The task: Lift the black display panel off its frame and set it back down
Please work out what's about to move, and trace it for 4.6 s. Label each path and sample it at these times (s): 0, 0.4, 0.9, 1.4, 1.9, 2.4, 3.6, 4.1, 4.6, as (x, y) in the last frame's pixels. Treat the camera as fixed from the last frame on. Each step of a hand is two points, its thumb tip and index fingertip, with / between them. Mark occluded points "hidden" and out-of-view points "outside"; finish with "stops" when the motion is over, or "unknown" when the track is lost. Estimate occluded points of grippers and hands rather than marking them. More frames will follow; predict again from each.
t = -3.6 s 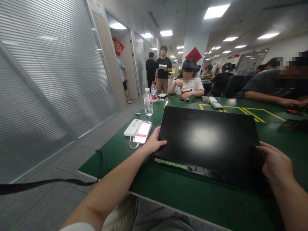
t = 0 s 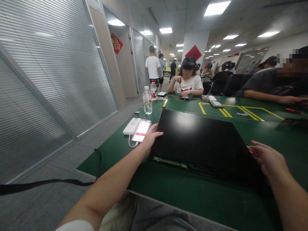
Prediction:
left hand: (164, 134)/(162, 124) (166, 135)/(163, 125) (166, 137)/(164, 129) (161, 132)/(164, 126) (158, 124)/(161, 121) (159, 127)/(160, 118) (159, 131)/(161, 119) (160, 132)/(161, 122) (163, 135)/(165, 125)
right hand: (249, 148)/(250, 143) (247, 149)/(249, 142) (246, 148)/(246, 144) (245, 148)/(245, 144) (244, 149)/(244, 144) (243, 148)/(242, 143) (242, 148)/(240, 144) (245, 149)/(244, 145) unknown

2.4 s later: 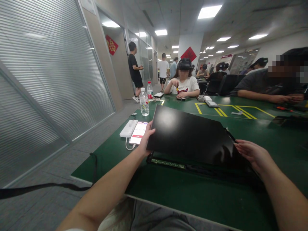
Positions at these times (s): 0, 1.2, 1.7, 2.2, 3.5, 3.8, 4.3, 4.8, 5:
black display panel: (192, 135) (193, 137) (194, 138) (195, 140) (196, 143) stops
left hand: (156, 129)/(156, 120) (156, 133)/(157, 121) (157, 134)/(158, 123) (160, 137)/(162, 126) (164, 140)/(164, 131) stops

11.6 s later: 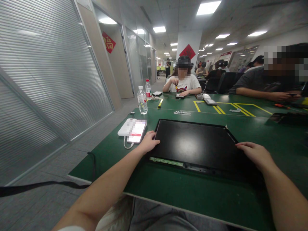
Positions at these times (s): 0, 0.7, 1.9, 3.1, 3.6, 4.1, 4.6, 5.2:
left hand: (159, 142)/(159, 136) (160, 142)/(159, 135) (160, 158)/(168, 146) (162, 154)/(166, 141) (156, 140)/(159, 134) (152, 139)/(159, 136) (158, 133)/(156, 127) (161, 134)/(156, 127)

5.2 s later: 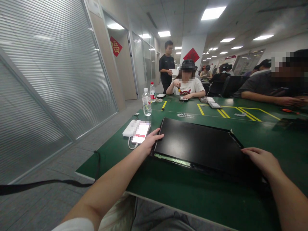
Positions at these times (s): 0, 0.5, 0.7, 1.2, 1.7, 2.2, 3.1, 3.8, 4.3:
black display panel: (200, 144) (200, 145) (199, 145) (196, 146) (195, 145) (195, 143) (201, 136) (204, 137) (231, 130)
left hand: (165, 136)/(159, 129) (167, 141)/(165, 131) (167, 140)/(165, 130) (168, 140)/(165, 132) (169, 140)/(164, 131) (169, 137)/(166, 126) (162, 131)/(160, 123) (162, 131)/(160, 126) (167, 143)/(167, 134)
right hand: (244, 149)/(242, 153) (243, 150)/(242, 152) (243, 150)/(241, 152) (240, 150)/(238, 151) (240, 151)/(237, 150) (242, 149)/(239, 149) (253, 142)/(245, 136) (259, 142)/(248, 143) (263, 141)/(260, 141)

